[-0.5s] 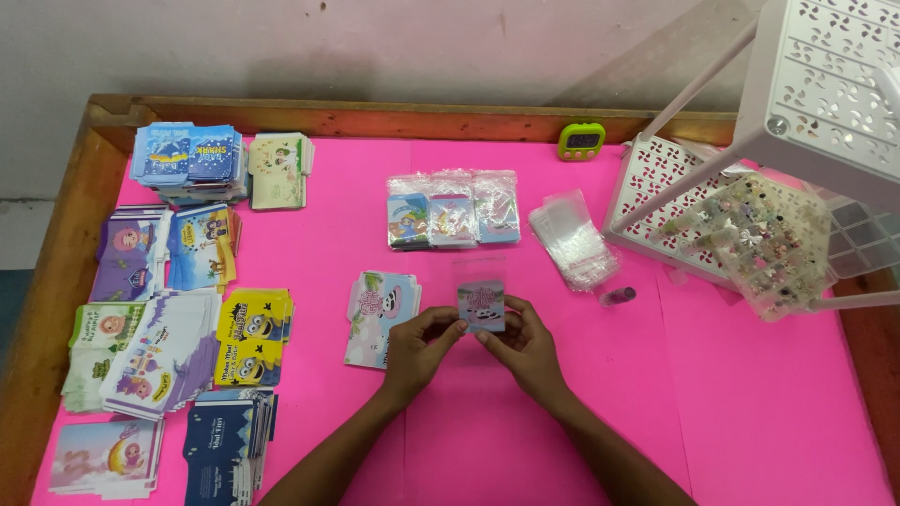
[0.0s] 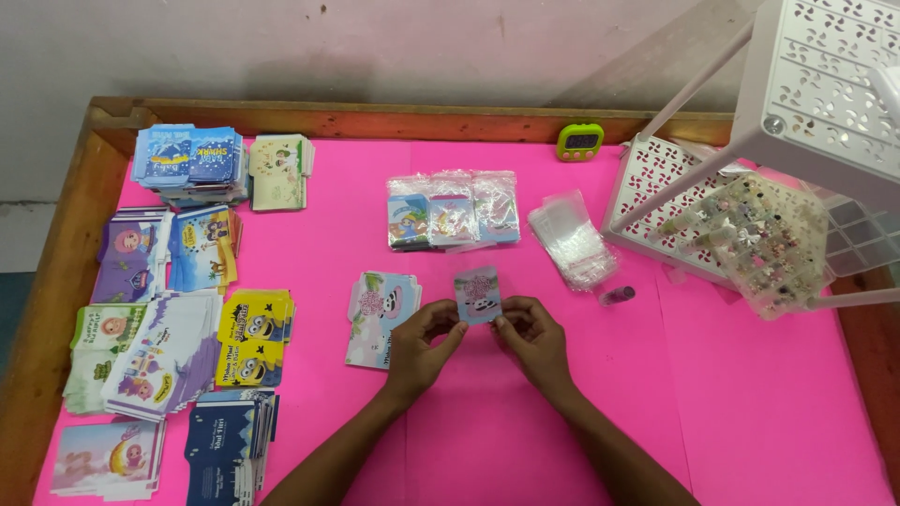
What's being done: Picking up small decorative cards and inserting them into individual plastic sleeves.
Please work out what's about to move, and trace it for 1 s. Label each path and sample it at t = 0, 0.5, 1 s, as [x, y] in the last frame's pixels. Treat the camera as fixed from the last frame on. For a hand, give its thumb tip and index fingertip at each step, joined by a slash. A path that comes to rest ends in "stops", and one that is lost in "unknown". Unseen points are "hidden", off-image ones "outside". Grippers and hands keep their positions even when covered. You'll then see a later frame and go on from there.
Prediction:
sleeved pastel cartoon card: [478, 294] [500, 217] [490, 217]
left hand: [467, 326]/[460, 307] [474, 337]/[474, 318] [472, 338]/[475, 323]
right hand: [498, 320]/[502, 304] [520, 249]/[523, 239] [490, 251]/[501, 231]

